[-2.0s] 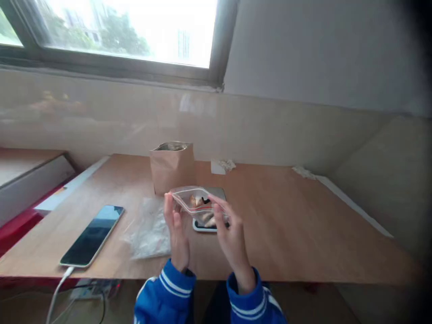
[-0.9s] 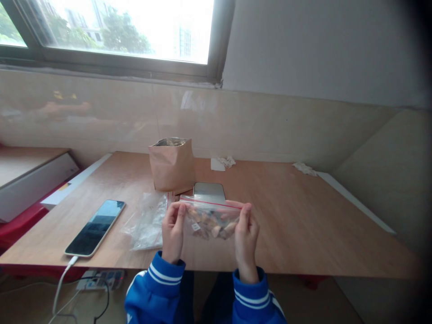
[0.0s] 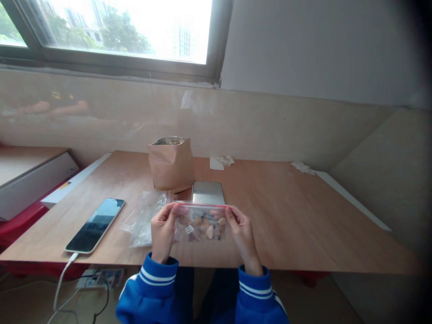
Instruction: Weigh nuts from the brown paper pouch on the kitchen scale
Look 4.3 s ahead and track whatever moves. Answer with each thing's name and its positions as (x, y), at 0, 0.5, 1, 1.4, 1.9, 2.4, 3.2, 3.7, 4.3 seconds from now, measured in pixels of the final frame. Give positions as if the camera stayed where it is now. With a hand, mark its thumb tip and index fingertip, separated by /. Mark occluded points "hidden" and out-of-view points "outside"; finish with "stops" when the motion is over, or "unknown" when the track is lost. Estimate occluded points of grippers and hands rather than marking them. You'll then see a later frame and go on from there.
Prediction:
clear zip bag filled with nuts: (201, 223) (204, 226) (202, 227) (201, 225) (204, 220) (198, 224) (197, 231) stops
left hand: (180, 205)/(184, 207) (178, 214)/(181, 211) (176, 214)/(176, 216) (176, 209)/(175, 210) (184, 207)/(185, 207) (173, 208)/(175, 211) (176, 215)/(176, 218) (174, 215)/(174, 218) (184, 221)/(184, 219)
right hand: (227, 208)/(216, 209) (227, 212)/(226, 214) (231, 212)/(226, 211) (231, 210)/(227, 209) (226, 205)/(217, 203) (221, 213)/(216, 210) (221, 216)/(213, 215) (216, 217)/(212, 218) (215, 218)/(212, 216)

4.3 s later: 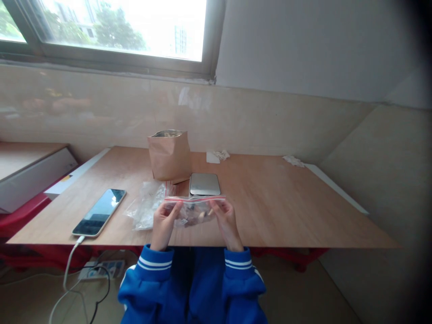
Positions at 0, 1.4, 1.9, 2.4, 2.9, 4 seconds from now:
left hand: (182, 203)/(182, 203) (189, 204)/(186, 202) (191, 207)/(191, 205) (193, 206)/(191, 206) (195, 209)/(196, 207) (191, 205)/(190, 205)
right hand: (210, 200)/(207, 200) (207, 202)/(207, 204) (204, 206)/(202, 204) (202, 204)/(202, 206) (198, 206)/(198, 206) (198, 203)/(197, 206)

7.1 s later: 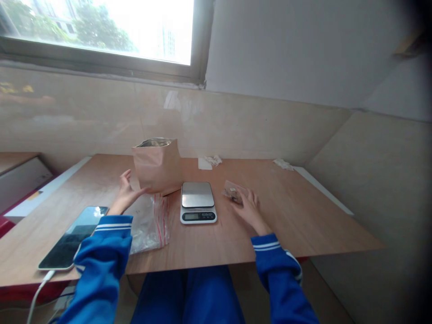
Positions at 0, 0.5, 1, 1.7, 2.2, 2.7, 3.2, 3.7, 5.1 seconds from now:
clear zip bag filled with nuts: (236, 193) (264, 161) (232, 188) stops
brown paper pouch: (158, 167) (159, 167) (158, 169) (169, 195) (166, 194) (167, 194) (163, 190) (166, 190) (162, 178)
handful of pale nut pieces: hidden hidden hidden hidden hidden hidden (155, 191) (170, 170) (192, 184)
left hand: (151, 188)/(130, 171) (157, 191)/(151, 184) (157, 192)/(151, 186) (152, 195)/(154, 186) (149, 195)/(152, 187) (149, 195)/(152, 187) (149, 197)/(151, 188) (148, 197)/(152, 189) (151, 197)/(149, 194)
right hand: (235, 204)/(237, 190) (263, 167)/(260, 158) (233, 205)/(217, 192) (169, 203)/(168, 191) (151, 198)/(151, 186) unknown

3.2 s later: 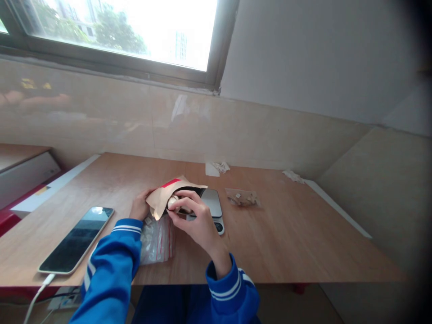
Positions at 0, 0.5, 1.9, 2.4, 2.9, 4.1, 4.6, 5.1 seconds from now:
brown paper pouch: (170, 194) (174, 195) (170, 181) (170, 181) (168, 180) (175, 198) (175, 202) (174, 198)
handful of pale nut pieces: (175, 202) (197, 183) (205, 192) (208, 193) stops
small brown nut piece: hidden hidden hidden (239, 195) (266, 207) (259, 215) stops
right hand: (173, 215)/(170, 212) (214, 185)/(213, 184) (201, 206)/(201, 192) (236, 196)/(234, 185) (277, 207)/(277, 192) (202, 205)/(189, 201) unknown

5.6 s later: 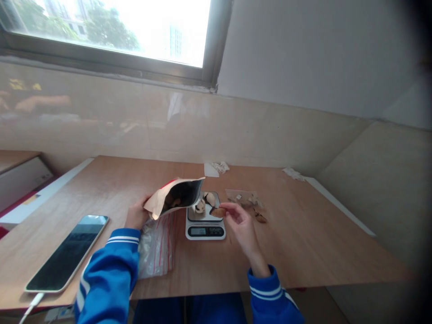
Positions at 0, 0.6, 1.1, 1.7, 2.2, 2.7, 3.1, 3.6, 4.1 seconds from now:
brown paper pouch: (173, 197) (174, 201) (169, 198) (165, 201) (166, 201) (167, 203) (168, 201) (162, 179) (163, 180)
dark brown nut piece: hidden hidden hidden hidden hidden hidden (185, 216) (198, 196) (199, 197)
left hand: (151, 207)/(155, 198) (152, 207)/(155, 196) (150, 206)/(153, 196) (149, 205)/(151, 197) (149, 206)/(151, 197) (149, 206)/(152, 197) (150, 206)/(151, 198) (155, 202)/(148, 195) (157, 202)/(143, 189)
right hand: (224, 212)/(220, 207) (204, 210)/(191, 209) (173, 200)/(170, 189) (161, 208)/(165, 196) (168, 205)/(168, 195) unknown

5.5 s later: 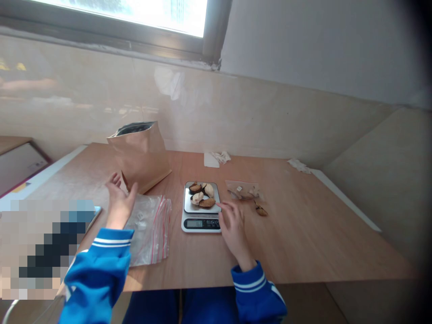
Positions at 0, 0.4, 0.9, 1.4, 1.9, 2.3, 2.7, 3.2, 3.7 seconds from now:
small brown nut piece: (261, 211) (261, 211) (261, 211) (261, 210) (211, 208) stops
oblong brown nut piece: (207, 202) (219, 206) (242, 213) stops
left hand: (139, 185)/(120, 174) (164, 219)/(162, 207) (164, 219)/(162, 207) (164, 219)/(162, 207) (164, 220)/(163, 208) (164, 219)/(163, 207) (164, 219)/(163, 207) (163, 219)/(163, 207) (158, 217)/(161, 209)
right hand: (223, 214)/(217, 204) (222, 209)/(223, 203) (265, 216)/(262, 209) (263, 216)/(262, 209) (230, 212)/(227, 203) (247, 227)/(247, 213) (247, 227)/(246, 213) (247, 227)/(246, 212) (210, 210)/(204, 201)

